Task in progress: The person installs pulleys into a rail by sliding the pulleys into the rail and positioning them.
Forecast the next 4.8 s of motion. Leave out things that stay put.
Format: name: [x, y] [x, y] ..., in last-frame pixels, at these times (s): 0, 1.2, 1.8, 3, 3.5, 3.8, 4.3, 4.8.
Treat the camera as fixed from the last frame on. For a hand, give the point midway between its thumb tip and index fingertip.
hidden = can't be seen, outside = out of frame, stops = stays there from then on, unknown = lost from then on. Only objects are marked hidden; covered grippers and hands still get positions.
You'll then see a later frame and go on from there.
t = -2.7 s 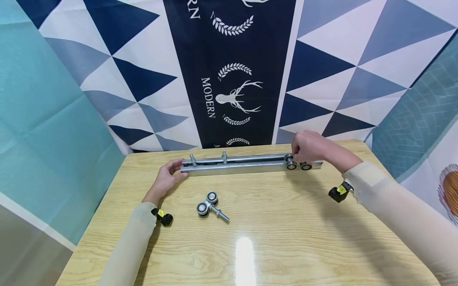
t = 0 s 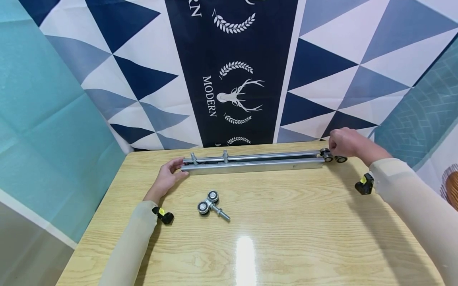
metal four-wheel pulley with bolt: [332, 156] [331, 161] [324, 158] [323, 157] [313, 154] [304, 155] [287, 155] [270, 155]
right hand: [344, 150] [339, 154] [326, 154] [330, 146] [323, 147] unknown

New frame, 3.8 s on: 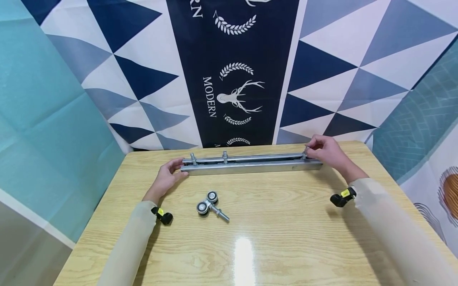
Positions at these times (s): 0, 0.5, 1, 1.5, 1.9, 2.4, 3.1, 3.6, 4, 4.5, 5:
metal four-wheel pulley with bolt: [303, 156] [287, 156] [269, 156] [257, 156] stops

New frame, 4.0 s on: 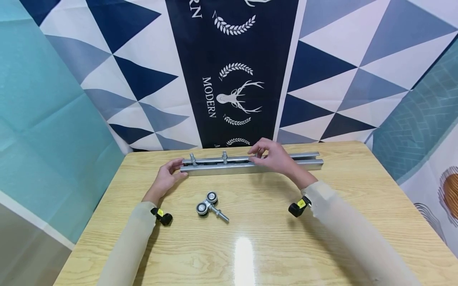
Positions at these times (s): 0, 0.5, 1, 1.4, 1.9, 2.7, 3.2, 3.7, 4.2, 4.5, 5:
metal four-wheel pulley with bolt: [210, 207] [210, 207] [210, 207] [210, 207] [210, 207] [211, 206] [210, 206] [214, 206] [218, 203] [220, 203] [222, 202]
right hand: [258, 157] [251, 169] [243, 184] [238, 194] [230, 209] [225, 216] [226, 213] [230, 212] [233, 207] [235, 204] [235, 199]

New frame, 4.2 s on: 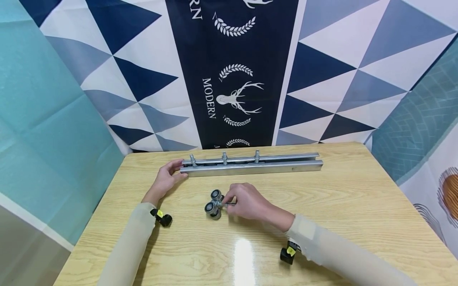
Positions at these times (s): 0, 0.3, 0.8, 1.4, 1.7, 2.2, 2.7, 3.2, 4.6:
metal four-wheel pulley with bolt: [218, 204] [219, 204] [221, 202] [224, 205] [226, 205] [226, 205] [226, 205] [225, 208] [230, 208]
right hand: [233, 208] [235, 205] [235, 199] [234, 196] [232, 196] [230, 195] [229, 200] [232, 206] [243, 201]

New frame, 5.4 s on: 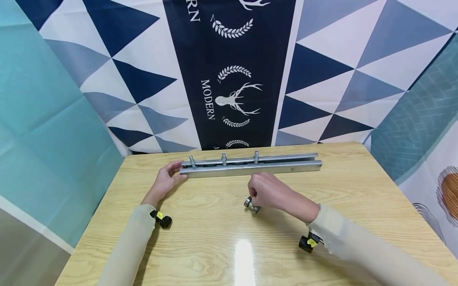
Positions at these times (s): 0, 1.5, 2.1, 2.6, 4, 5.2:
metal four-wheel pulley with bolt: [253, 204] [302, 174] [320, 163] [331, 155] [331, 159] [331, 163]
right hand: [265, 198] [312, 170] [327, 156] [337, 149] [338, 153] [338, 155]

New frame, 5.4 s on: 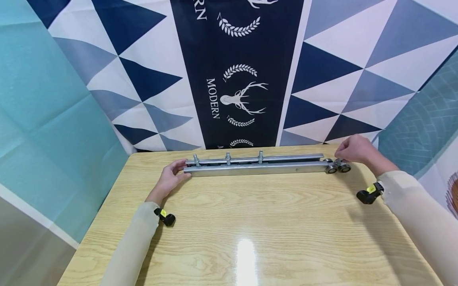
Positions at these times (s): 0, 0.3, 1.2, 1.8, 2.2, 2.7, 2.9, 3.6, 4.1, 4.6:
metal four-wheel pulley with bolt: [337, 164] [337, 164] [337, 162] [333, 161] [330, 161] [330, 160] [330, 160] [316, 157] [299, 157] hidden
right hand: [344, 157] [344, 156] [346, 154] [339, 154] [335, 152] [338, 145] [337, 147] [324, 148] [307, 150] unknown

